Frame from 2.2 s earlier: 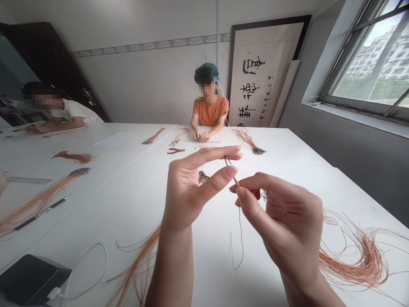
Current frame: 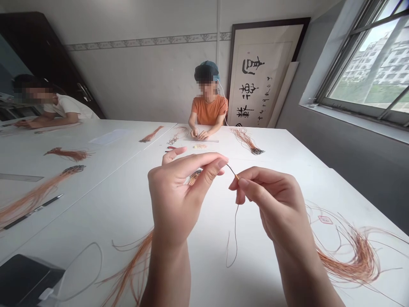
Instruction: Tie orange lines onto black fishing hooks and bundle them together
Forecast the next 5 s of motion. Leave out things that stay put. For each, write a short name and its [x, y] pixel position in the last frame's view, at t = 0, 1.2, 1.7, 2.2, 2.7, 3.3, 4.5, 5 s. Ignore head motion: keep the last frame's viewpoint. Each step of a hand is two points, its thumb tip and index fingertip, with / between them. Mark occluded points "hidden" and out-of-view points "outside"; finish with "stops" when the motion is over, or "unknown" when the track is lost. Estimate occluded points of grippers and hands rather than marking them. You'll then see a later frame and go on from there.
left hand: [225, 163]/[226, 165] [225, 167]/[230, 172] stops

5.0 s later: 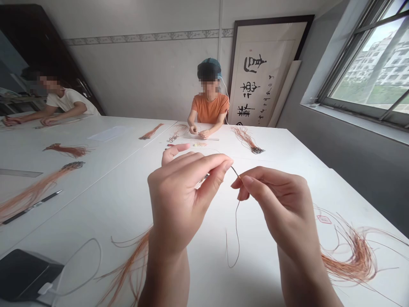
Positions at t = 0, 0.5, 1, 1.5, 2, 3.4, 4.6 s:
black fishing hook with orange line: [238, 176] [237, 177] [237, 176] [236, 176] [236, 176] [239, 182] [255, 156]
left hand: [227, 162]/[230, 171] [227, 162]/[230, 171] [227, 164]/[231, 170] [226, 163]/[231, 170] [225, 161]/[231, 169] [240, 164]/[238, 172] [240, 169]/[239, 177]
right hand: [241, 179]/[237, 200] [239, 181]/[235, 200] [239, 182]/[235, 200] [238, 183]/[234, 201] [236, 181]/[233, 198] [240, 165]/[239, 172] [261, 143]/[262, 150]

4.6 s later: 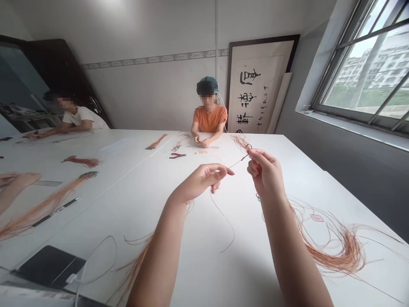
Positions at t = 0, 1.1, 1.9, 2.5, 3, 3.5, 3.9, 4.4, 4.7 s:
left hand: [229, 170]/[232, 177] [162, 248]/[161, 237] [220, 173]/[200, 128] [196, 149]/[195, 136] [194, 150]/[192, 139] [193, 148]/[190, 140] [191, 148]/[189, 140] [190, 148]/[186, 140] [190, 148]/[185, 141]

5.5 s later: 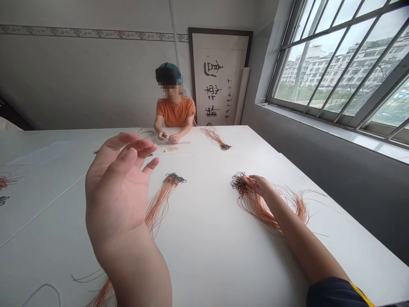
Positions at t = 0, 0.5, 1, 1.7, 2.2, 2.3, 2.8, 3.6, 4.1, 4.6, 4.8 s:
right hand: [246, 172]/[243, 173] [244, 174]/[241, 175] [242, 176]/[241, 178] [244, 178]/[245, 177] [241, 180]/[242, 179] [240, 180]/[242, 179] [246, 177]/[248, 177] [238, 178]/[239, 178] [241, 176]/[242, 175] stops

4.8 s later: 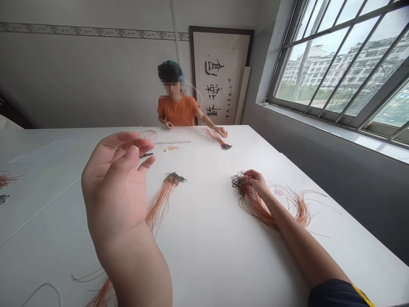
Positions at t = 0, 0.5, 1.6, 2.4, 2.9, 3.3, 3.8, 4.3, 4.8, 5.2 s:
black fishing hook with orange line: [245, 177] [227, 165] [199, 155] [196, 160] [196, 162] [200, 165] [201, 166] [203, 165] stops
left hand: [142, 151]/[135, 138] [200, 159]/[201, 152] [199, 157]/[195, 162] [199, 159]/[199, 161] [199, 158]/[197, 162] [204, 160]/[198, 165] [206, 155]/[202, 165] [210, 154]/[205, 163] stops
right hand: [242, 173]/[242, 174] [226, 166]/[232, 166] [195, 162]/[197, 166] [197, 166]/[199, 177] [198, 169]/[192, 175] [201, 171]/[198, 182] [203, 172]/[200, 183] [204, 172]/[202, 183] [205, 174]/[205, 186] [205, 172]/[207, 186]

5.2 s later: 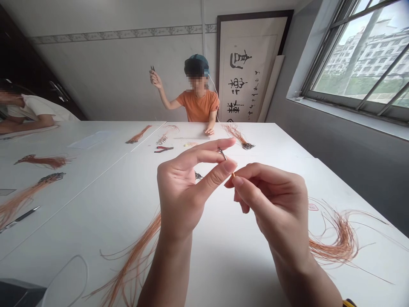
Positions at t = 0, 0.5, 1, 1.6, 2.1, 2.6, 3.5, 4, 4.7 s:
black fishing hook with orange line: [232, 172] [232, 172] [233, 172] [239, 175] [237, 175] [235, 176] [234, 175] [237, 176] [238, 178]
left hand: [240, 158]/[235, 166] [237, 162]/[236, 164] [234, 167]/[238, 166] [239, 168]/[245, 169] [242, 167]/[240, 173] [240, 167]/[238, 173] [238, 167]/[238, 173] [242, 168]/[239, 174] [239, 171]/[239, 176]
right hand: [230, 179]/[231, 198] [233, 179]/[233, 201] [233, 180]/[236, 201] [243, 189]/[246, 206] [247, 187]/[244, 206] [242, 189]/[242, 205] [235, 183]/[237, 205] [237, 186]/[241, 207] [241, 191]/[244, 208]

